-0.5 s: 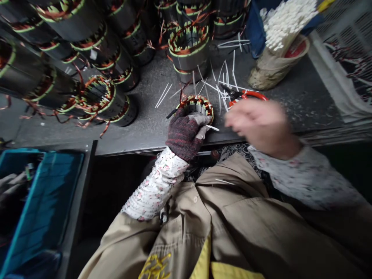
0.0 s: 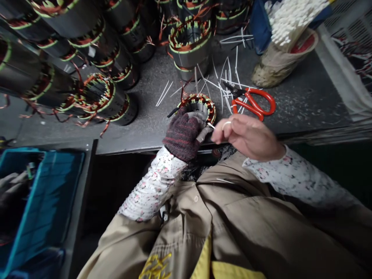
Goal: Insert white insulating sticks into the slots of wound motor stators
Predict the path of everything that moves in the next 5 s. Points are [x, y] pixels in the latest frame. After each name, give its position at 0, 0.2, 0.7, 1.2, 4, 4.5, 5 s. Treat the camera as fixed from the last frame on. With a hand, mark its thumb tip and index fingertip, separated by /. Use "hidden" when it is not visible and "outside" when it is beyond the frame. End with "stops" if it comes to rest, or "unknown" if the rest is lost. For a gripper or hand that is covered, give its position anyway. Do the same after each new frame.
wound motor stator: [197, 113] [199, 113] [201, 116] [195, 122] [70, 83] stops
wound motor stator: [190, 42] [190, 42] [190, 42] [190, 42] hidden hidden [179, 120]
red-handled scissors: [246, 98] [246, 98] [245, 101] [235, 119] [238, 102] stops
white plastic tie stick: [216, 128] [225, 117] [224, 109] hidden hidden hidden hidden
left hand: [209, 128]/[202, 126] [211, 129]/[203, 130] [214, 139]/[205, 125] [203, 144]/[194, 132] unknown
right hand: [236, 121]/[234, 140] [235, 97]/[238, 118] [255, 110]/[248, 97] [227, 116]/[221, 104] unknown

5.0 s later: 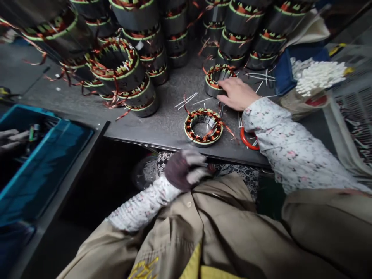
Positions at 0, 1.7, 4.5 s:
wound motor stator: [203, 128] [226, 131] [227, 130]
wound motor stator: [220, 81] [238, 81] [238, 81]
white plastic tie stick: hidden [243, 145] [244, 157]
left hand: [204, 167]/[207, 157] [231, 149]/[235, 122] [231, 149]/[232, 128]
right hand: [217, 96]/[218, 84] [250, 160]/[243, 162] [258, 169]/[250, 175]

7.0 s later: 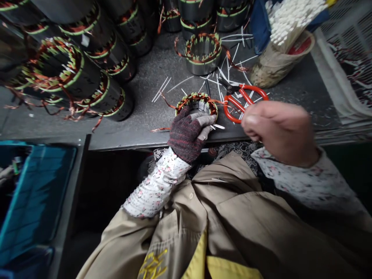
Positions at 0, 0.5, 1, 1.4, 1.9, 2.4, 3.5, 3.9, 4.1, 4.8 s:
wound motor stator: [196, 112] [195, 113] [203, 112] [202, 113] [204, 112] [204, 114] [195, 113] [195, 114] [195, 113] [201, 112]
white plastic tie stick: [217, 126] [224, 125] [223, 99] [230, 99] hidden hidden hidden hidden hidden hidden
white plastic tie stick: hidden hidden hidden hidden [282, 47] [290, 96] [212, 122] [211, 123] [228, 120] [241, 127]
left hand: [211, 126]/[214, 120] [212, 128]/[204, 99] [214, 131]/[208, 100] [193, 130]/[201, 122] [182, 131]/[199, 122] [201, 136]/[203, 127] [210, 122]/[213, 116] [210, 124]/[214, 118] [209, 123]/[206, 120] [195, 129]/[199, 118]
right hand: [229, 121]/[239, 137] [241, 125]/[233, 143] [207, 109]/[211, 113] [203, 129]/[204, 130] [270, 54]/[276, 55] [235, 119]/[234, 120] [215, 121]/[217, 130] [215, 124]/[221, 134] [241, 123]/[238, 139] [221, 127]/[213, 124]

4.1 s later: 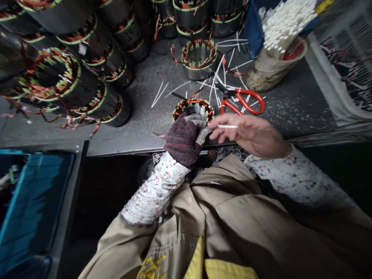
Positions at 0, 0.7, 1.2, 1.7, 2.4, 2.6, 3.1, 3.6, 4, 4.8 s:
wound motor stator: [194, 118] [200, 118] [203, 116] [194, 117] [194, 117] [193, 117] [194, 117] [193, 117] [178, 123] [190, 118]
white plastic tie stick: [227, 126] [241, 132] [217, 101] [193, 70] [195, 69] [194, 69] [194, 69] [195, 69] [196, 74] [194, 68]
white plastic tie stick: hidden hidden [281, 59] [251, 82] [223, 137] [222, 138] [220, 137] [226, 144] [221, 140] [209, 128]
left hand: [208, 128]/[205, 125] [194, 133]/[198, 123] [201, 142]/[203, 136] [210, 133]/[204, 130] [210, 134]/[206, 109] [211, 134]/[206, 108] [212, 134]/[206, 107] [209, 134]/[197, 103] [207, 130]/[198, 105] [206, 128]/[208, 123]
right hand: [240, 130]/[237, 145] [220, 132]/[212, 129] [272, 66]/[279, 67] [254, 121]/[248, 122] [239, 137]/[236, 152] [243, 135]/[237, 151] [233, 132]/[229, 148] [250, 126]/[223, 143] [208, 132]/[215, 139] [212, 128]/[213, 136]

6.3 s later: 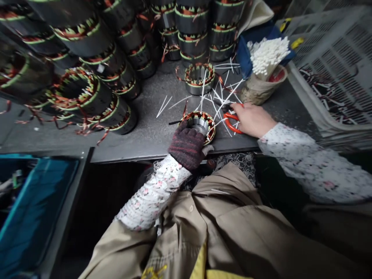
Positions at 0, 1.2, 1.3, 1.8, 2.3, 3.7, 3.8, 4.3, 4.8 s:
wound motor stator: [197, 129] [192, 131] [191, 130] [142, 110] [48, 70] stops
wound motor stator: [199, 78] [199, 78] [199, 78] [199, 78] [199, 78] [193, 129] stops
red-handled scissors: [232, 115] [231, 141] [230, 136] [230, 114] [231, 115] [238, 112] stops
white plastic tie stick: [217, 122] [187, 117] [172, 113] hidden hidden hidden hidden hidden hidden
white plastic tie stick: hidden hidden hidden hidden hidden [286, 72] [278, 83] [212, 148] [208, 140]
left hand: [210, 148]/[202, 138] [202, 153]/[194, 140] [204, 153]/[193, 142] unknown
right hand: [240, 123]/[232, 108] [225, 141]/[216, 134] [225, 136]/[218, 124] [228, 124]/[226, 113] [228, 122]/[227, 112] [283, 76]/[275, 73] [279, 99]/[273, 89] [222, 152]/[220, 162] [212, 140]/[215, 149]

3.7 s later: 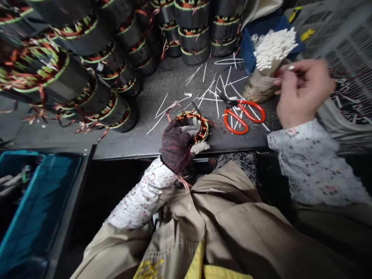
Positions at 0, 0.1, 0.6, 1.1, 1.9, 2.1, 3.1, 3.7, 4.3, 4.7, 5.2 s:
wound motor stator: [191, 129] [191, 129] [189, 130] [189, 129] [190, 128] [190, 126] [196, 127] [196, 127] [199, 127] [193, 128] hidden
white plastic tie stick: [289, 68] [279, 81] [209, 148] [204, 140] [209, 139] [221, 137] [208, 111] [189, 117] hidden hidden hidden
white plastic tie stick: hidden hidden hidden hidden hidden hidden hidden hidden [267, 67] [225, 130] [208, 137]
left hand: [207, 143]/[202, 136] [207, 141]/[203, 138] [205, 146]/[198, 121] [201, 139]/[203, 134] [206, 143]/[198, 140] [205, 141]/[197, 140] [207, 162]/[212, 150] [186, 141]/[191, 143] [193, 145]/[199, 141] [208, 143]/[202, 138] unknown
right hand: [286, 73]/[278, 69] [279, 99]/[274, 87] [219, 153]/[217, 162] [208, 141]/[211, 149] [220, 138]/[224, 153] [236, 138]/[235, 152] [200, 144]/[199, 138] [201, 135]/[197, 136] [264, 73]/[271, 72] [240, 150]/[229, 149] [210, 139]/[210, 145]

